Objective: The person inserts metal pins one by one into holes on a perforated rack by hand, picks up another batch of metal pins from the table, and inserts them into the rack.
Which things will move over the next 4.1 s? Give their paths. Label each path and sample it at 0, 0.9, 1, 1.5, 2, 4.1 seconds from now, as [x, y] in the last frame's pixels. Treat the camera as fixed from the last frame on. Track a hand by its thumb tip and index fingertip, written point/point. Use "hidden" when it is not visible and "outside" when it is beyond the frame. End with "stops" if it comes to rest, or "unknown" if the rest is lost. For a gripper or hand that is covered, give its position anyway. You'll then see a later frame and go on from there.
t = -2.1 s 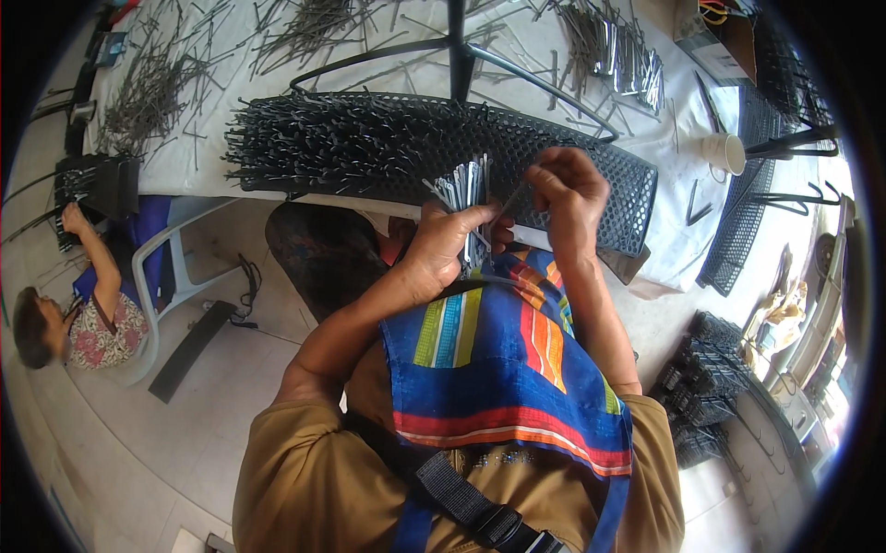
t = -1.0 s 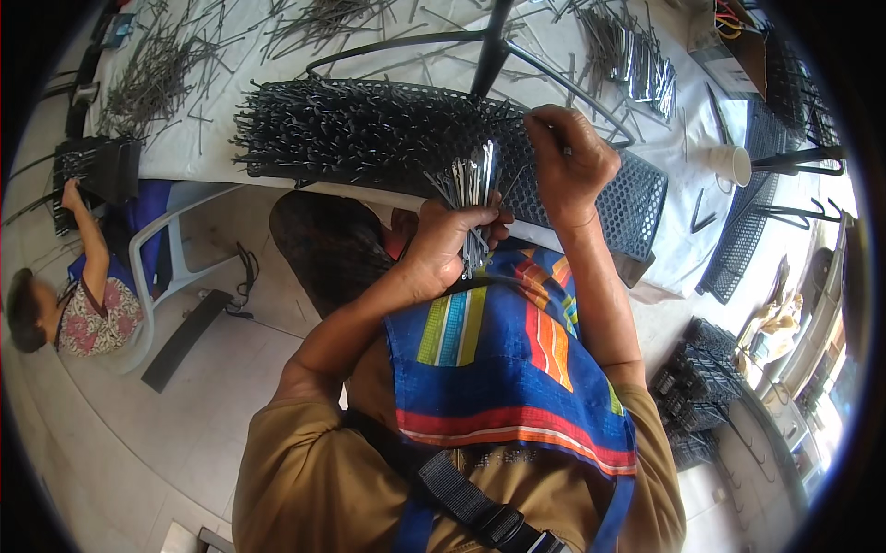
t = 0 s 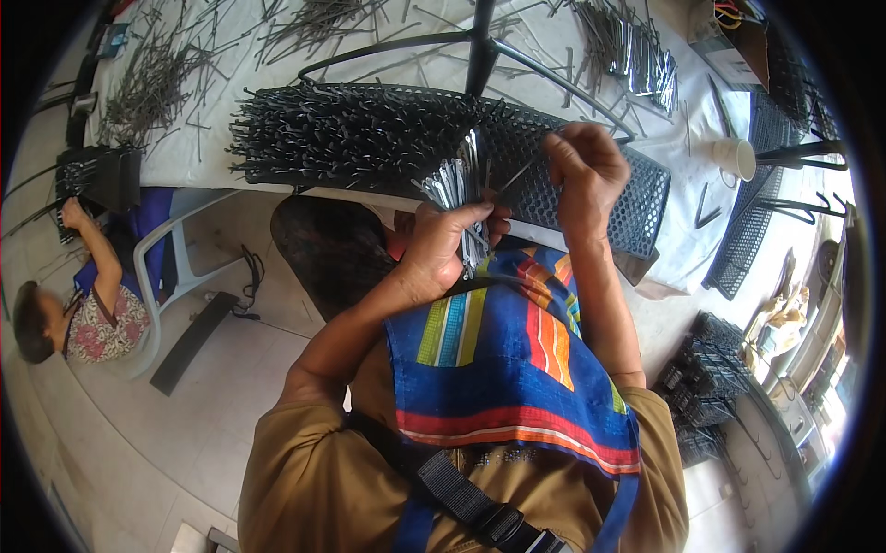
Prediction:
bundle of metal pins: [464, 196] [472, 197] [471, 194] [464, 196] [471, 199] [478, 210]
single metal pin: [519, 174] [497, 118] hidden hidden hidden hidden
single metal pin: hidden hidden hidden [515, 185] [524, 133] hidden
left hand: [490, 210]/[495, 197] [495, 203]/[497, 193] [496, 202]/[497, 192] [492, 203]/[495, 196] [496, 207]/[496, 199] [505, 219]/[507, 212]
right hand: [545, 140]/[554, 136] [512, 119]/[509, 114] [510, 121]/[505, 114] [536, 157]/[542, 147] [531, 126]/[533, 123] [556, 124]/[567, 128]

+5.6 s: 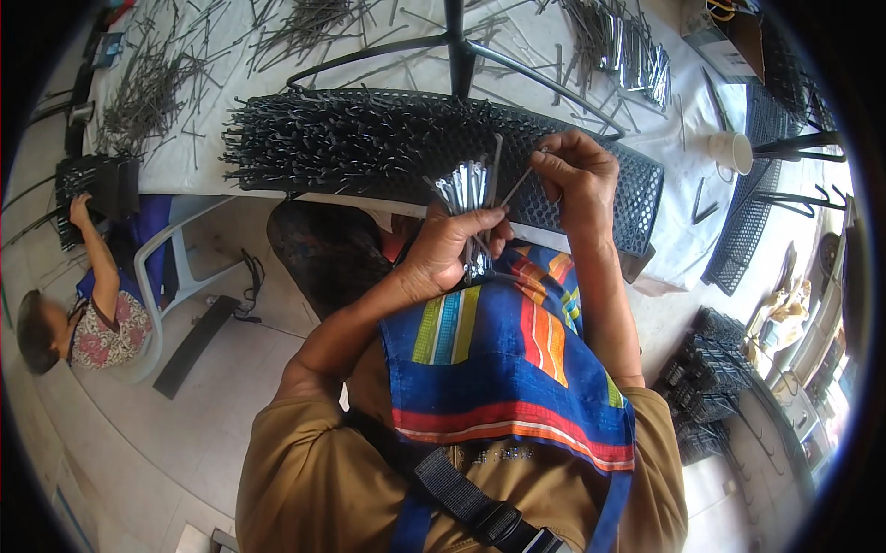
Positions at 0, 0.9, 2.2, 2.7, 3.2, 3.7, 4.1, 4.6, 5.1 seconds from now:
bundle of metal pins: [471, 209] [472, 206] [476, 212] [480, 215] [479, 215] [477, 210] [487, 216] [491, 212] [480, 208]
single metal pin: hidden hidden hidden [519, 187] [551, 136] hidden hidden hidden hidden
single metal pin: hidden hidden hidden hidden hidden [508, 175] [532, 190] [563, 155] hidden
left hand: [499, 212]/[503, 209] [499, 208]/[499, 206] [504, 221]/[504, 213] [512, 228]/[514, 220] [505, 225]/[508, 216] [506, 218]/[511, 207] [514, 218]/[518, 215] [513, 220]/[517, 205] [501, 215]/[507, 207]
right hand: [536, 156]/[543, 149] [512, 172]/[513, 161] [516, 125]/[506, 112] [538, 143]/[537, 143] [567, 130]/[572, 128] [535, 148]/[538, 137] [543, 162]/[553, 151] [573, 143]/[581, 144] [566, 142]/[573, 143]

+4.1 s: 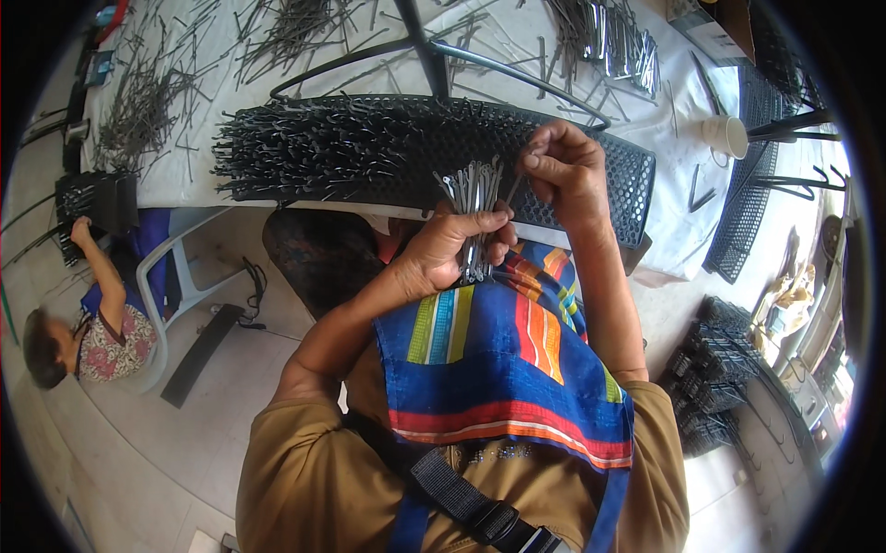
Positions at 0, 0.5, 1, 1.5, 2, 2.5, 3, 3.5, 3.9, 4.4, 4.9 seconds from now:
bundle of metal pins: [473, 214] [478, 210] [467, 207] [455, 180] [454, 187] [435, 219] stops
single metal pin: [516, 185] [546, 148] hidden hidden hidden hidden hidden hidden hidden hidden hidden
single metal pin: hidden hidden hidden hidden [490, 179] [477, 240] [490, 136] hidden hidden hidden hidden
single metal pin: hidden hidden hidden hidden hidden hidden hidden hidden [464, 181] [468, 184] [506, 144]
left hand: [500, 215]/[504, 212] [500, 217]/[504, 202] [489, 213]/[495, 204] [482, 190]/[482, 161] [481, 203]/[487, 191] [459, 237]/[465, 228] [456, 230]/[456, 211] [456, 220]/[461, 219] [457, 219]/[464, 211] [460, 219]/[465, 210] [460, 220]/[464, 218]
right hand: [526, 157]/[536, 145] [556, 135]/[564, 136] [549, 135]/[555, 135] [542, 155]/[537, 144] [501, 173]/[489, 162] [492, 203]/[501, 192] [498, 127]/[502, 126] [461, 120]/[462, 113] [473, 165]/[478, 146] [472, 181]/[474, 162] [516, 131]/[518, 128]

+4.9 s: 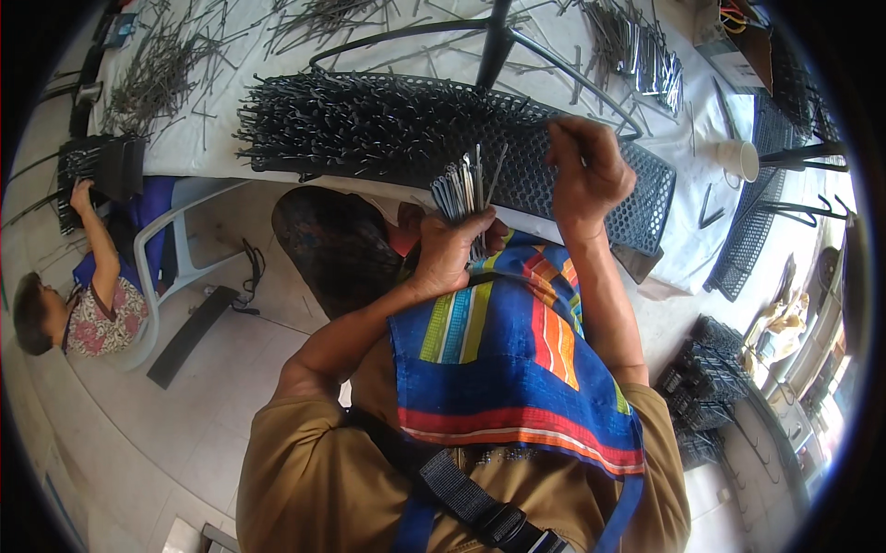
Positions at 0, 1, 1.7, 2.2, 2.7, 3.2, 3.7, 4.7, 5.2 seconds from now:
bundle of metal pins: [465, 202] [475, 202] [480, 201] [479, 202] [480, 195] [477, 198] [483, 188] [494, 183] [494, 184]
single metal pin: hidden [508, 177] [544, 134] hidden hidden hidden hidden hidden hidden
left hand: [490, 212]/[494, 211] [504, 215]/[504, 209] [502, 217]/[505, 197] [500, 214]/[503, 199] [505, 206]/[508, 198] [505, 216]/[506, 204] [506, 200]/[511, 188] [517, 199]/[518, 185] [517, 196]/[517, 186]
right hand: [559, 130]/[562, 127] [524, 148]/[525, 134] [550, 124]/[559, 122] [535, 126]/[536, 118] [527, 149]/[531, 132] [586, 135]/[596, 135] [541, 125]/[543, 117] [571, 139]/[579, 134] [552, 123]/[554, 121]

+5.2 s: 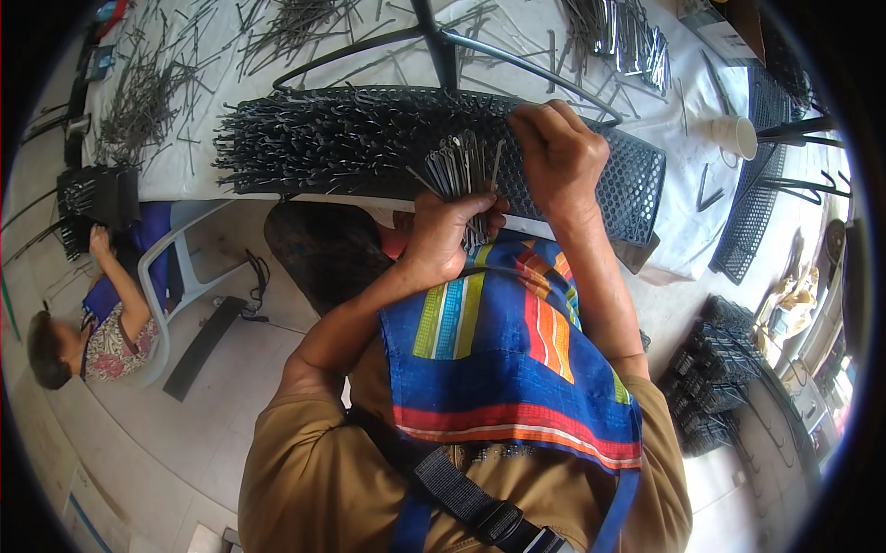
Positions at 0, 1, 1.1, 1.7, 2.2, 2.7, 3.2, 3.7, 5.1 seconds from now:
bundle of metal pins: [468, 187] [469, 188] [471, 187] [467, 186] [479, 195] [474, 195] [470, 198] [480, 206] [490, 200]
single metal pin: hidden [538, 155] [554, 138] hidden hidden hidden hidden hidden hidden
left hand: [492, 197]/[492, 187] [498, 202]/[501, 182] [500, 202]/[501, 182] [495, 198]/[498, 187] [505, 209]/[510, 194] [501, 208]/[505, 189] [495, 211]/[497, 197] [505, 224]/[508, 208] [517, 214]/[518, 200]
right hand: [519, 119]/[522, 116] [561, 130]/[572, 128] [562, 124]/[572, 125] [531, 132]/[522, 116] [527, 169]/[532, 152] [551, 133]/[561, 131] [537, 144]/[525, 120] [520, 181]/[528, 168] [560, 122]/[564, 118]

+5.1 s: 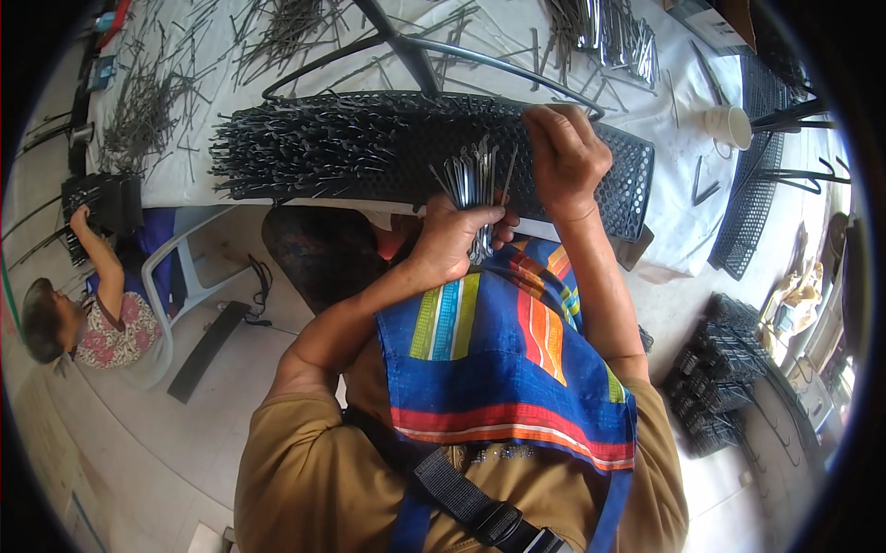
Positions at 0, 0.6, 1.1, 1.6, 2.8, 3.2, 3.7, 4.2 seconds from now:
bundle of metal pins: [473, 199] [471, 200] [474, 195] [469, 194] [472, 194] [473, 194] [472, 196] [530, 158]
single metal pin: [509, 174] [511, 171] [569, 150] hidden hidden hidden hidden hidden
left hand: [501, 211]/[502, 198] [498, 209]/[502, 200] [501, 209]/[506, 193] [497, 204]/[499, 196] [498, 207]/[501, 184] [497, 209]/[501, 191] [497, 207]/[502, 195] [558, 195]/[559, 196]
right hand: [537, 117]/[539, 112] [536, 138]/[537, 120] [579, 131]/[591, 127] [526, 169]/[518, 159] [587, 133]/[596, 136] [577, 128]/[585, 131] [555, 130]/[553, 121] [512, 191]/[532, 149]

